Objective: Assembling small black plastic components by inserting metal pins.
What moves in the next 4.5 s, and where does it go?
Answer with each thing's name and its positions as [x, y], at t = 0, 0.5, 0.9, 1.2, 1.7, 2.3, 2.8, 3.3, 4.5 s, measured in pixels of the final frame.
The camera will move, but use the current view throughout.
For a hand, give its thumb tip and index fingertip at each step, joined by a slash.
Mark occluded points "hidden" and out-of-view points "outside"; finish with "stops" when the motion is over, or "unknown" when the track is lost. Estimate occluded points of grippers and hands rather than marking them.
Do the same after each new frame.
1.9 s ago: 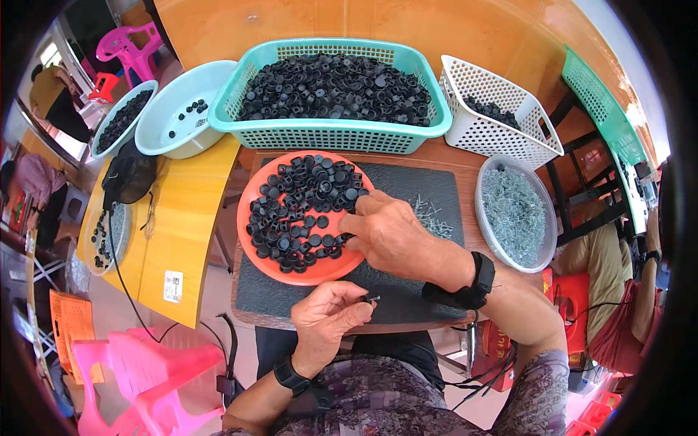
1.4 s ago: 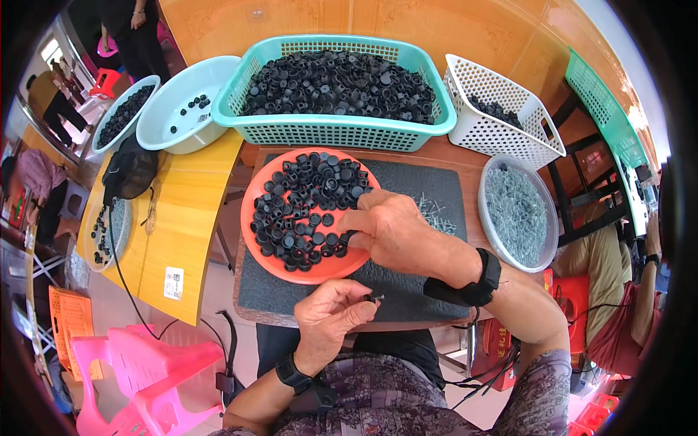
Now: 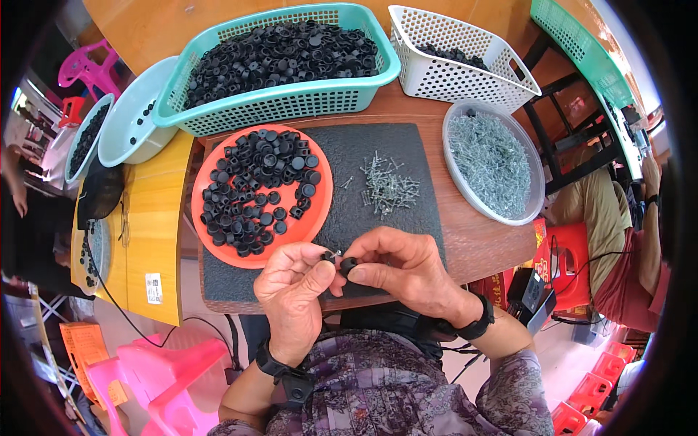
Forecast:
small black plastic insert with metal pin: [329, 257] [337, 260] [345, 262] [351, 265] [354, 270] [356, 267] [362, 272] [370, 277] [372, 279]
black plastic cap: [348, 265] [352, 262] [357, 267] [363, 270] [367, 271] [371, 267] [380, 270] [381, 274] [376, 280]
left hand: [327, 263]/[318, 251] [337, 267]/[324, 255] [345, 270]/[334, 256] [349, 272]/[338, 259] [352, 276]/[340, 264] [353, 273]/[344, 262] [362, 276]/[351, 264] [371, 285]/[355, 270] [375, 295]/[365, 260]
right hand: [356, 272]/[349, 261] [357, 274]/[361, 255] [360, 280]/[364, 257] [364, 280]/[364, 261] [373, 280]/[376, 260] [371, 280]/[382, 261] [393, 273]/[379, 258] [395, 276]/[378, 258] [384, 285]/[378, 269]

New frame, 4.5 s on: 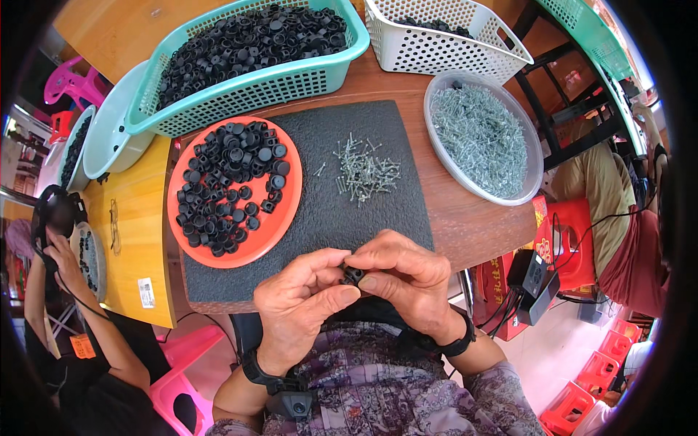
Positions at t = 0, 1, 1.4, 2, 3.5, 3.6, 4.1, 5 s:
left hand: [353, 291]/[341, 253] [359, 286]/[351, 252] [361, 283]/[354, 249] [363, 280]/[357, 248] [359, 285]/[348, 260] [359, 285]/[347, 260] [364, 293]/[346, 268] [367, 280]/[363, 273]
right hand: [364, 279]/[354, 263] [369, 271]/[368, 263] [372, 267]/[369, 256] [367, 270]/[368, 261] [362, 292]/[364, 256] [360, 295]/[363, 257] [350, 309]/[367, 258] [358, 293]/[359, 259]

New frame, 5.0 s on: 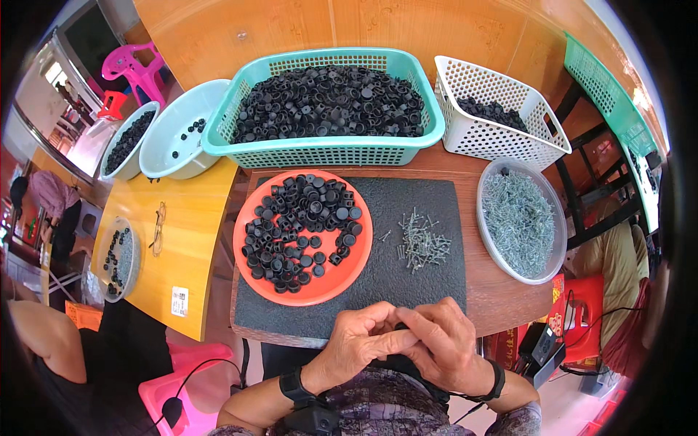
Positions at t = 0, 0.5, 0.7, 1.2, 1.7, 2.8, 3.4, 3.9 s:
small black plastic insert with metal pin: [400, 326] [478, 196] [495, 108] hidden hidden hidden hidden hidden
black plastic cap: [400, 326] [478, 196] [495, 108] hidden hidden hidden hidden hidden
black plastic cap: hidden hidden hidden [359, 269] [399, 286] [409, 276] stops
left hand: [413, 334]/[407, 328] [333, 263]/[330, 249] [336, 261]/[341, 251] [361, 275]/[355, 257] [393, 284]/[388, 265] [389, 287]/[389, 272] [357, 310]/[358, 296] [329, 248]/[333, 235]
right hand: [400, 344]/[410, 316] [474, 211]/[478, 193] [498, 117]/[499, 105] [409, 279]/[413, 257] [395, 301]/[410, 282] [425, 295]/[428, 287] [456, 307]/[460, 300] [434, 292]/[435, 281]

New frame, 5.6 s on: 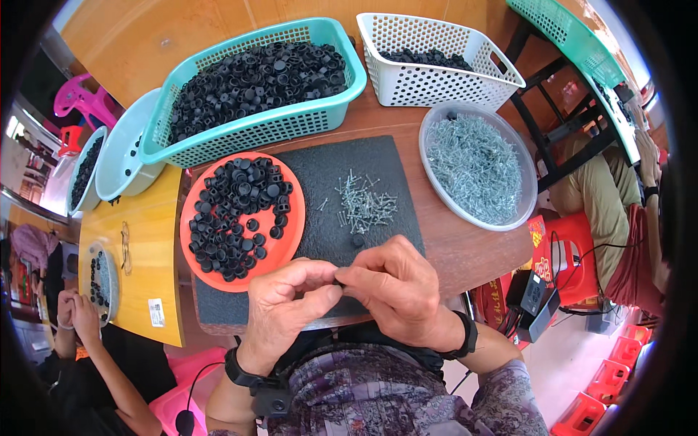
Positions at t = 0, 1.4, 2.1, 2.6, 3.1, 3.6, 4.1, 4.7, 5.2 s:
small black plastic insert: [339, 283] [335, 286] [337, 285] [340, 286] [328, 273] [336, 251] [342, 252] [344, 277] [348, 280]
metal pin: hidden hidden hidden hidden [339, 239] [347, 259] [352, 245] [353, 274] [350, 277]
metal pin: hidden hidden hidden hidden hidden hidden [356, 245] [337, 250] [337, 250]
left hand: [336, 290]/[338, 271] [329, 286]/[342, 278] [334, 289]/[341, 276] [336, 289]/[341, 279] [332, 280]/[331, 270] [343, 254]/[334, 242] [342, 259]/[336, 245] [336, 285]/[341, 268] [344, 287]/[345, 270]
right hand: [356, 289]/[351, 271] [356, 295]/[338, 273] [352, 278]/[349, 261] [344, 206]/[335, 204] [351, 240]/[353, 236] [357, 263]/[357, 263] [369, 253]/[366, 243] [364, 273]/[360, 261] [361, 278]/[358, 265]

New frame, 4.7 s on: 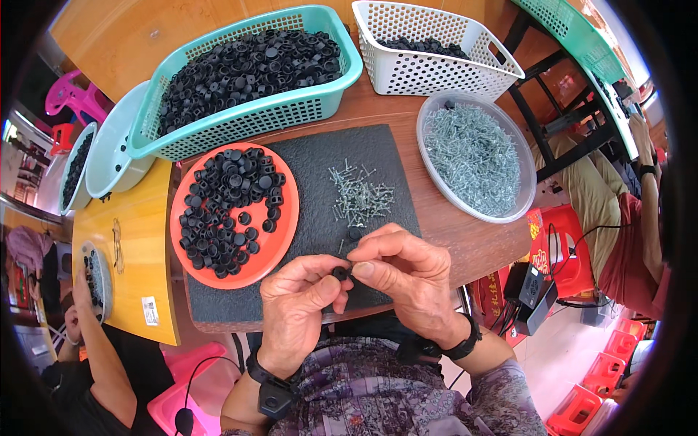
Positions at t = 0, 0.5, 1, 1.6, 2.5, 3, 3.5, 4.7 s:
black plastic cap: [353, 233] [353, 233] [353, 233] [353, 233] [353, 246] [346, 262] [352, 274] [365, 271]
small black plastic insert: [340, 272] [344, 276] [345, 275] [340, 280] [320, 265] [319, 267] [327, 272] [340, 283]
metal pin: [350, 269] [347, 272] [347, 273] [342, 279] [327, 261] [325, 262] [334, 268] [346, 278]
left hand: [332, 281]/[337, 263] [340, 283]/[341, 264] [340, 282]/[343, 263] [336, 282]/[338, 270] [314, 269]/[319, 261] [314, 271]/[316, 259] [319, 276]/[324, 265] [334, 287]/[334, 273]
right hand: [362, 269]/[357, 256] [358, 274]/[355, 260] [354, 276]/[357, 262] [358, 284]/[355, 265] [366, 259]/[359, 241] [353, 274]/[352, 257] [358, 285]/[357, 264] [374, 274]/[360, 260]

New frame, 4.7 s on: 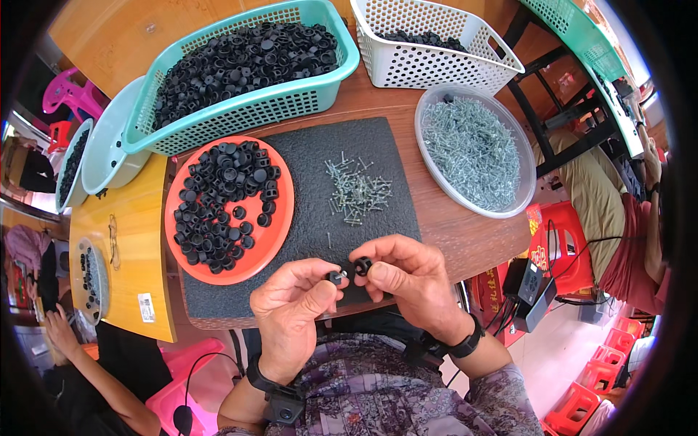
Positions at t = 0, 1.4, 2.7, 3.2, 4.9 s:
black plastic cap: [362, 266] [351, 277] [360, 280] [361, 284] [353, 281]
small black plastic insert: [336, 278] [345, 281] [350, 277] stops
left hand: [330, 283]/[330, 268] [347, 290]/[335, 271] [358, 292]/[341, 265] [359, 297]/[344, 265] [360, 295]/[349, 277]
right hand: [371, 269]/[357, 255] [360, 281]/[347, 261] [367, 286]/[356, 266] [366, 286]/[355, 269] [366, 298]/[367, 274]

